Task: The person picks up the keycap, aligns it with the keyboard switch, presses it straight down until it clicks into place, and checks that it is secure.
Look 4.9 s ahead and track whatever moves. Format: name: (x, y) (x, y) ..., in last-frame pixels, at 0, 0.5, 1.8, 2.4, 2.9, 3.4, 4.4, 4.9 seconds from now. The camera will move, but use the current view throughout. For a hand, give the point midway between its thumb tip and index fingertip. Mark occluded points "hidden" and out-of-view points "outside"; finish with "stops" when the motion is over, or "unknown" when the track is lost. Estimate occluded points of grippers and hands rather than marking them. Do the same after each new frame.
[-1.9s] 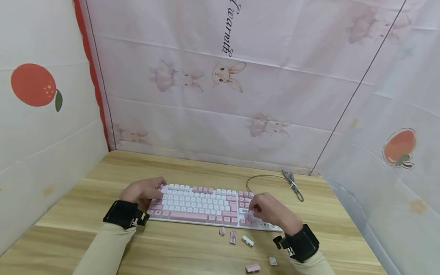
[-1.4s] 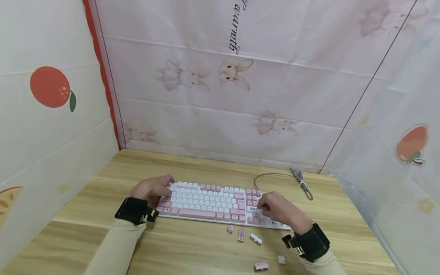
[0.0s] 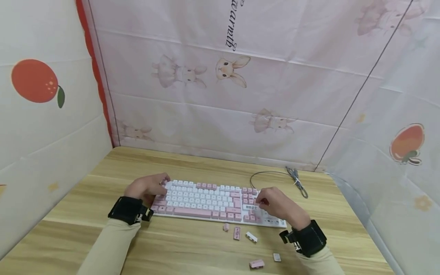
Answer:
small pink keycap: (261, 203) (260, 200) (257, 196) stops
right hand: (254, 204) (254, 202) (252, 198) (251, 197) stops

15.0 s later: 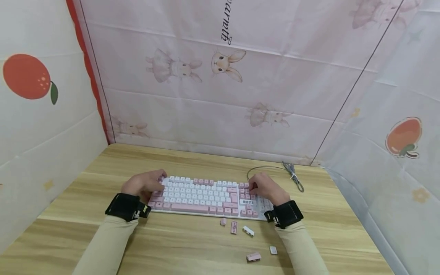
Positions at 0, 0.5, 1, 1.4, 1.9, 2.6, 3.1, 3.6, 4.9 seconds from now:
right hand: (247, 192) (248, 192) (245, 191) (240, 193) (233, 200) (223, 213) (218, 220) (218, 222) (217, 227)

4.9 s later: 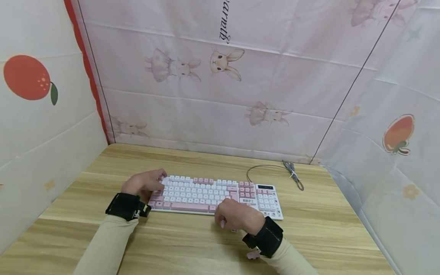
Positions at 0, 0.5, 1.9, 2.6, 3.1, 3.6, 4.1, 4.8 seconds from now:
small pink keycap: (223, 223) (223, 219) (227, 209) (230, 206) (234, 203) (238, 200) (241, 197) (244, 195)
right hand: (217, 225) (217, 219) (222, 210) (226, 208) (229, 206) (232, 203) (235, 198) (238, 197)

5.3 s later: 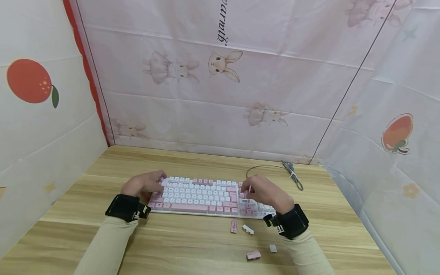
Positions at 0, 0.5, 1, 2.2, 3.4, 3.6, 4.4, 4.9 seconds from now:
small pink keycap: (245, 193) (248, 191) (253, 188) (271, 188) (273, 191) stops
right hand: (240, 194) (242, 193) (248, 190) (265, 188) (269, 193) stops

